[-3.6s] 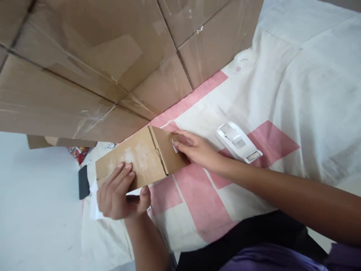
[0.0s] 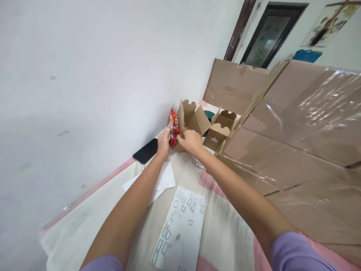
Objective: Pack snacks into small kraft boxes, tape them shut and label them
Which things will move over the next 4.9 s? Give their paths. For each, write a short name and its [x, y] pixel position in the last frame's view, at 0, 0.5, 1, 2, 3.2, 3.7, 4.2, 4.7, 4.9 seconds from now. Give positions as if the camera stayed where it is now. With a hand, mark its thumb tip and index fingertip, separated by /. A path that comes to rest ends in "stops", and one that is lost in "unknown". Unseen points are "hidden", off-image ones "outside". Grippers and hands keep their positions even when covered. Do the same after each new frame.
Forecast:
small kraft box with handwriting: [191, 126] outside outside hidden hidden hidden outside outside outside
red snack bag: [173, 128] [200, 200] outside hidden hidden [262, 267] stops
right hand: [178, 135]/[182, 140] outside outside outside outside unknown

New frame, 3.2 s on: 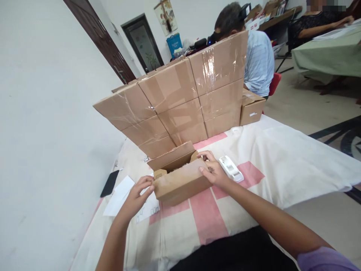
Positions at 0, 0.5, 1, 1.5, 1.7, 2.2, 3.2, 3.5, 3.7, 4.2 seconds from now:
left hand: [154, 185]/[157, 190] [156, 181]/[152, 168] [156, 184]/[163, 177] [181, 188]/[172, 174] [178, 187]/[170, 174] [243, 194]/[237, 170] [244, 180]/[225, 155] [242, 179]/[226, 155] [239, 178]/[226, 155] [239, 177]/[226, 155]
right hand: [200, 167]/[203, 174] [202, 171]/[200, 147] [201, 168]/[196, 154] [199, 168]/[194, 164] [210, 165]/[205, 159] [239, 165]/[236, 169] [232, 171]/[237, 176] [237, 179]/[240, 184] [235, 177]/[241, 185] [234, 178]/[245, 189]

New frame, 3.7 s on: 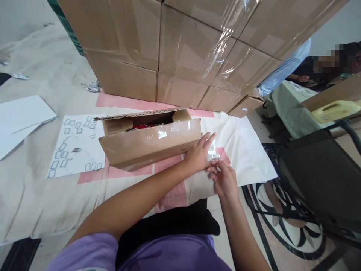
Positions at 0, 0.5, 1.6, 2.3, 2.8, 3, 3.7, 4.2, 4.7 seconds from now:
small kraft box with handwriting: [149, 139] [149, 139] [149, 139] [149, 139] [149, 139] [149, 139] [148, 116] stops
strip of clear tape: hidden hidden hidden [220, 163] [261, 145] [209, 110] [117, 101] [120, 106] [121, 104]
left hand: [213, 159]/[214, 135] [214, 158]/[214, 135] [213, 157]/[213, 135] [219, 158]/[218, 156] [249, 156]/[244, 153] [220, 96]/[213, 107] [115, 93]/[111, 97] [113, 106]/[113, 104] [119, 101]/[118, 81]
right hand: [218, 158]/[217, 166] [216, 159]/[219, 171] [214, 160]/[218, 170] [216, 164]/[218, 166] [214, 160]/[214, 171] [201, 143]/[210, 125] [173, 133]/[169, 114] [174, 132]/[170, 112] [170, 134]/[168, 114]

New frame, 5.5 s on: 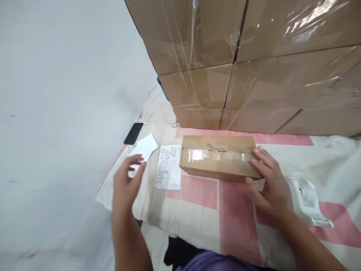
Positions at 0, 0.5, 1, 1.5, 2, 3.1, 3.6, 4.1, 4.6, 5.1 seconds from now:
small kraft box with handwriting: [219, 157] [220, 158] [220, 158] [220, 158] [220, 158] [220, 158] [220, 158] [220, 158] [224, 155] [230, 155]
small white label: hidden hidden hidden hidden hidden [170, 195] [178, 195] [257, 198] [262, 163] [261, 166]
left hand: [145, 164]/[144, 159] [164, 173]/[163, 167] [175, 190]/[175, 181] [174, 188]/[177, 189] [173, 188]/[175, 191] [168, 196]/[170, 199] [177, 197]/[176, 193] [168, 165]/[170, 165] [178, 155]/[180, 142] [182, 152]/[184, 140]
right hand: [246, 177]/[247, 162] [223, 215]/[218, 216] [215, 200]/[209, 202] [195, 201]/[185, 188] [181, 187]/[173, 178] [181, 190]/[170, 179] [182, 198]/[185, 200] [252, 203]/[253, 209] [264, 162]/[261, 165] [263, 168]/[261, 167]

